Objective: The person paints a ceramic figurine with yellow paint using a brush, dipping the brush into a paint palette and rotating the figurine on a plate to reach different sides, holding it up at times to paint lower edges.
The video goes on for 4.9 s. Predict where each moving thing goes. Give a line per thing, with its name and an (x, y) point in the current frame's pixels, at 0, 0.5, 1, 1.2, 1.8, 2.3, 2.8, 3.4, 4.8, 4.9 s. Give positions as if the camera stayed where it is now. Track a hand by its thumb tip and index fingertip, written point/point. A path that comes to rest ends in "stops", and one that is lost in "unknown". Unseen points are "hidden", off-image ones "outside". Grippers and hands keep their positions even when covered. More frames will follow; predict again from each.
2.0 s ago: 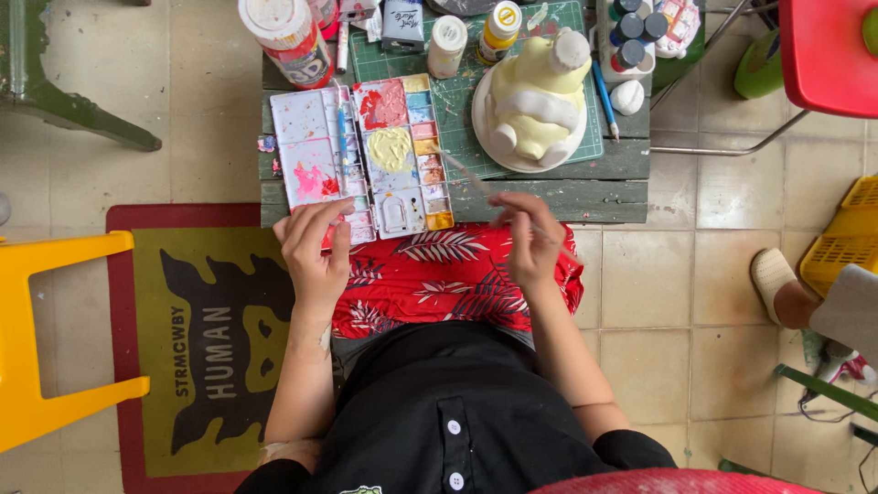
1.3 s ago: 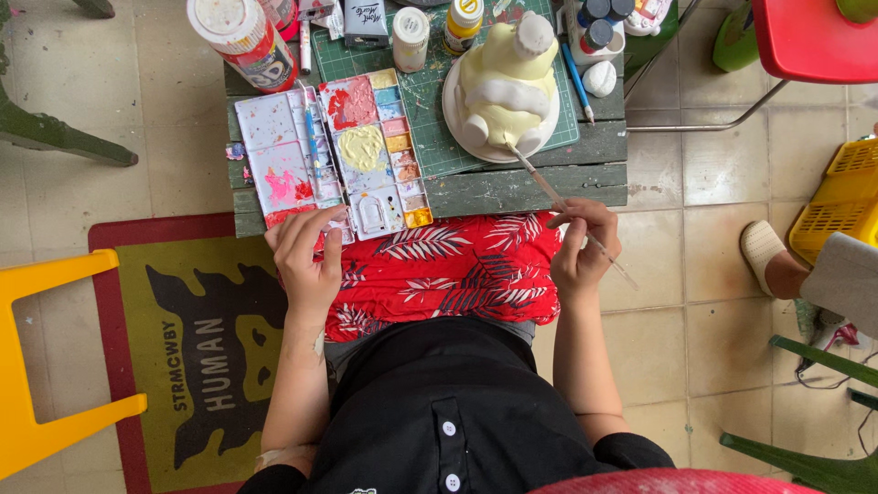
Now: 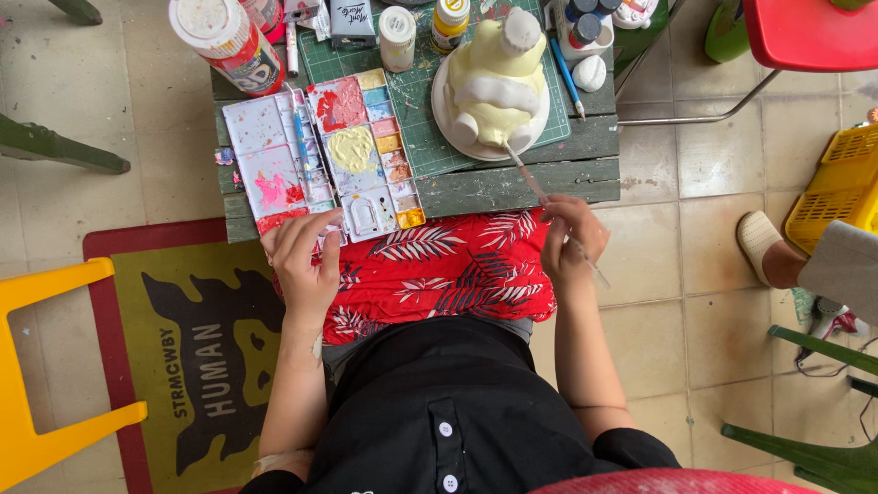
yellow and white ceramic figurine with round base: (492, 86) (492, 86) (492, 86) (492, 86) (492, 86) (492, 86) (492, 86) (493, 89) (391, 167) (320, 175)
long thin paintbrush: (556, 214) (571, 207) (626, 152) (615, 153) (610, 156) (627, 148) (622, 149) (557, 64) (621, 201) (554, 176)
left hand: (339, 227)/(337, 214) (343, 226)/(340, 213) (347, 222)/(347, 209) (353, 222)/(352, 209) (353, 221)/(352, 209) (356, 222)/(355, 209) (357, 220)/(356, 206) (454, 195)/(430, 148) (344, 236)/(362, 174) (267, 260)/(274, 185)
right hand: (569, 206)/(558, 205) (578, 211)/(566, 206) (643, 146)/(621, 148) (641, 141)/(620, 144) (649, 156)/(625, 156) (647, 142)/(624, 143) (644, 143)/(622, 144) (507, 56)/(532, 13) (652, 239)/(620, 199) (587, 202)/(554, 176)

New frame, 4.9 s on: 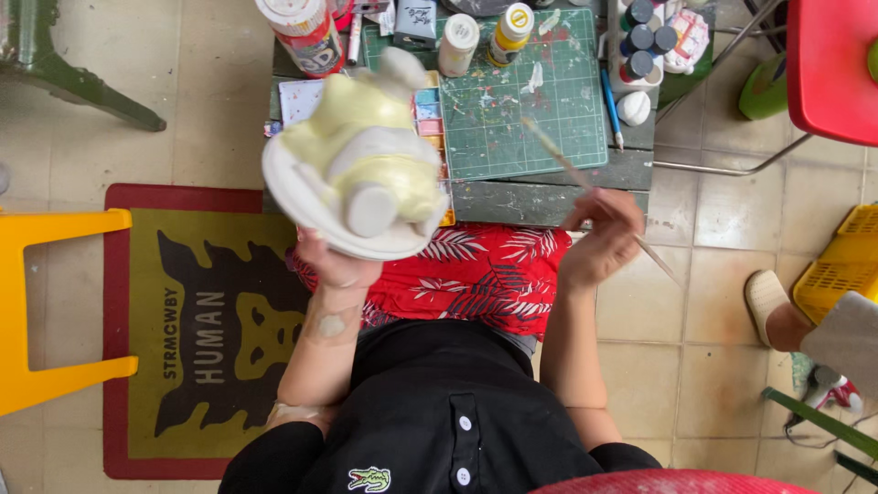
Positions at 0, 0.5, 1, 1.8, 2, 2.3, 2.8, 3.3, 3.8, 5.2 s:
yellow and white ceramic figurine with round base: (361, 162) (272, 158) (323, 154) (358, 155) (362, 156) (369, 158) stops
long thin paintbrush: (598, 198) (459, 175) (516, 226) (520, 230) (515, 231) (520, 225) (540, 192) (537, 185) (556, 178) (533, 244)
left hand: (312, 232)/(325, 163) (203, 229)/(229, 158) (276, 204)/(304, 158) (321, 195)/(353, 157) (329, 198)/(357, 160) (340, 201)/(357, 163) (341, 202)/(354, 162) (339, 197)/(362, 161) (335, 196)/(364, 160) (348, 198)/(363, 160)
right hand: (628, 227)/(598, 198) (458, 174)/(447, 171) (522, 218)/(523, 214) (504, 220)/(508, 212) (502, 219)/(505, 211) (510, 213)/(513, 204) (560, 185)/(551, 184) (545, 170)/(535, 174) (564, 160)/(553, 166) (521, 232)/(512, 229)

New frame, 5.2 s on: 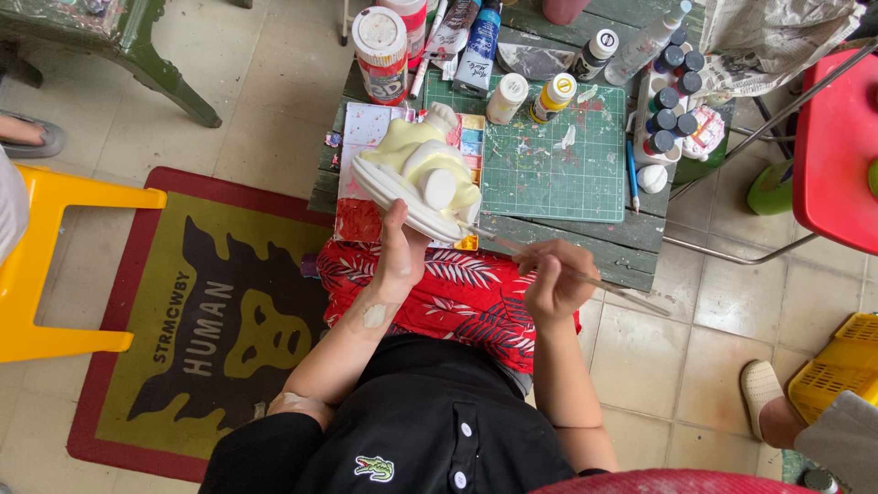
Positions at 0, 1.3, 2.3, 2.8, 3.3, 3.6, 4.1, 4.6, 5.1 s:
yellow and white ceramic figurine with round base: (418, 174) (422, 177) (424, 178) (420, 177) (420, 176) (423, 178) (427, 184) (424, 188) (431, 194)
long thin paintbrush: (560, 266) (540, 291) (594, 258) (561, 298) (565, 292) (594, 278) (583, 282) (573, 298) (584, 242)
left hand: (398, 204)/(412, 176) (391, 204)/(420, 179) (388, 206)/(416, 178) (400, 215)/(413, 182) (405, 222)/(409, 180) (391, 212)/(414, 182) (359, 204)/(402, 170) (359, 218)/(398, 174) (370, 222)/(409, 176)
right hand: (550, 254)/(542, 251) (524, 272)/(523, 266) (583, 252)/(578, 242) (532, 275)/(533, 267) (544, 272)/(546, 264) (581, 274)/(579, 259) (585, 286)/(576, 267) (584, 302)/(567, 284) (601, 232)/(581, 235)

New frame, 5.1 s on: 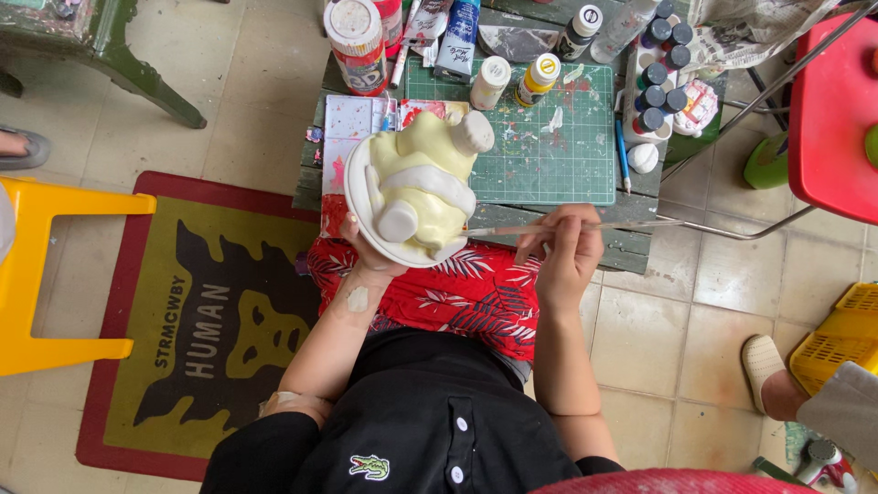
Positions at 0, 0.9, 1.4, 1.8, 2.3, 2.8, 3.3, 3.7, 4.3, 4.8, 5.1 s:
yellow and white ceramic figurine with round base: (414, 185) (421, 183) (422, 179) (416, 178) (400, 174) (272, 155) (287, 160) (315, 160) (359, 173) (368, 173) (366, 171)
long thin paintbrush: (569, 228) (573, 284) (567, 230) (570, 237) (577, 239) (494, 179) (467, 189) (464, 196) (531, 241) (533, 245) (537, 246)
left hand: (352, 218)/(391, 168) (434, 268)/(370, 148) (439, 266)/(365, 146) (434, 263)/(353, 147) (430, 257)/(335, 152) (277, 242)/(240, 144) (270, 234)/(275, 156) (337, 234)/(295, 168) (392, 256)/(286, 150) (399, 254)/(297, 145) (397, 255)/(294, 146)
right hand: (586, 216)/(566, 221) (551, 266)/(541, 257) (542, 217)/(528, 223) (547, 225)/(534, 228) (581, 238)/(562, 228) (499, 172)/(495, 169) (462, 179)/(454, 175) (461, 189)/(457, 183) (503, 226)/(501, 225) stops

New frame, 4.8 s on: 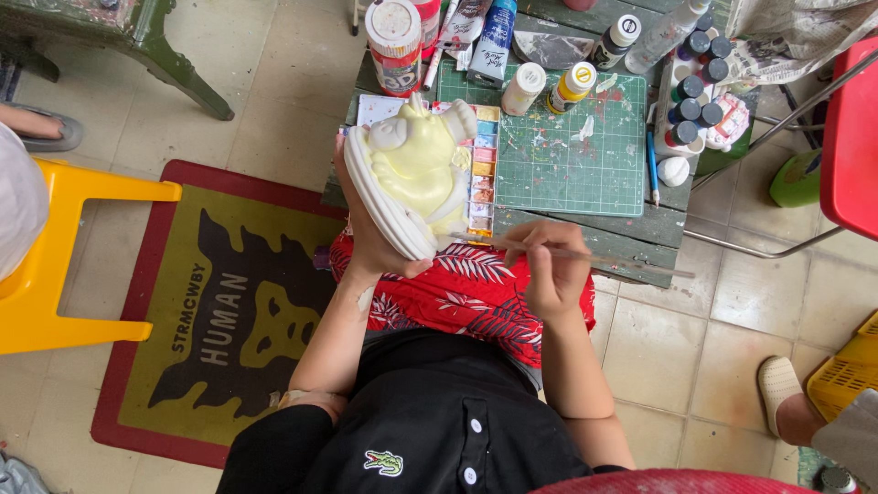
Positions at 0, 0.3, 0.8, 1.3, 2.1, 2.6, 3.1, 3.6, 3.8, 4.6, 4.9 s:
yellow and white ceramic figurine with round base: (407, 176) (406, 174) (405, 173) (400, 173) (418, 179) (438, 181) (448, 179) stops
long thin paintbrush: (569, 255) (574, 257) (568, 241) (564, 214) (570, 235) (577, 256) (554, 277) (558, 284) (547, 284) (551, 295) (545, 292)
left hand: (434, 258)/(339, 145) (432, 258)/(337, 145) (431, 257)/(332, 140) (396, 253)/(384, 180) (337, 199)/(395, 159) (390, 166)/(474, 164) (386, 170)/(492, 172) (385, 170)/(492, 174) (379, 173)/(492, 175) (385, 170)/(490, 174) (382, 168)/(486, 168)
right hand: (542, 238)/(539, 235) (542, 242)/(539, 237) (545, 230)/(538, 223) (566, 205)/(550, 205) (559, 223)/(546, 222) (540, 238)/(535, 240) (515, 245)/(519, 247) (516, 254)/(516, 252) (509, 254)/(512, 253) (514, 265)/(510, 262) (515, 266)/(513, 258)

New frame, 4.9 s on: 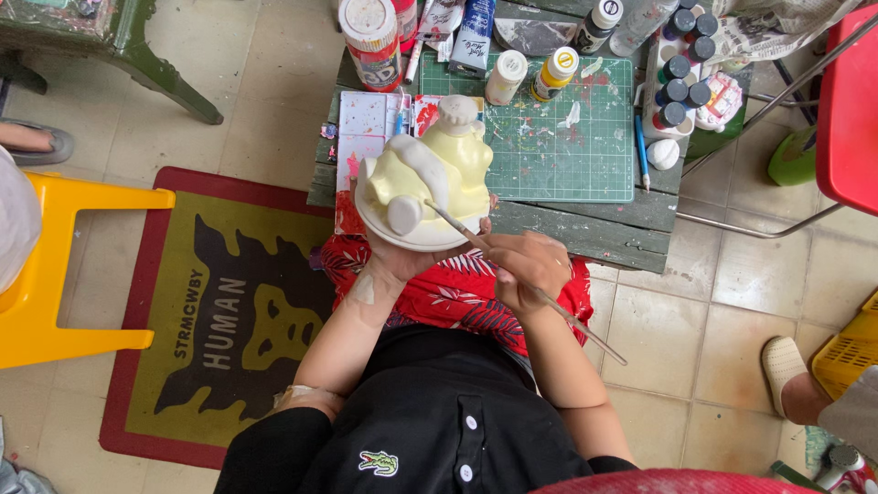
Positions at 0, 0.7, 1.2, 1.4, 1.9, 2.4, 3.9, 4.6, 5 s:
yellow and white ceramic figurine with round base: (424, 174) (416, 171) (406, 173) (387, 173) (405, 175) (413, 180) (292, 169) (367, 171) (398, 167)
long thin paintbrush: (525, 283) (526, 287) (593, 262) (602, 240) (569, 216) (575, 214) (495, 175) (551, 215) (521, 243)
left hand: (357, 164)/(464, 159) (355, 163)/(466, 164) (330, 168)/(419, 141) (340, 205)/(351, 140) (441, 256)/(338, 147) (440, 261)/(343, 155) (228, 214)/(277, 110) (287, 177)/(395, 140) (319, 172)/(409, 142)
right hand: (494, 258)/(492, 249) (496, 262)/(488, 258) (584, 253)/(572, 242) (601, 229)/(595, 224) (561, 208)/(553, 211) (563, 206)/(559, 208) (493, 172)/(485, 175) (560, 204)/(560, 206) (498, 228)/(493, 228)

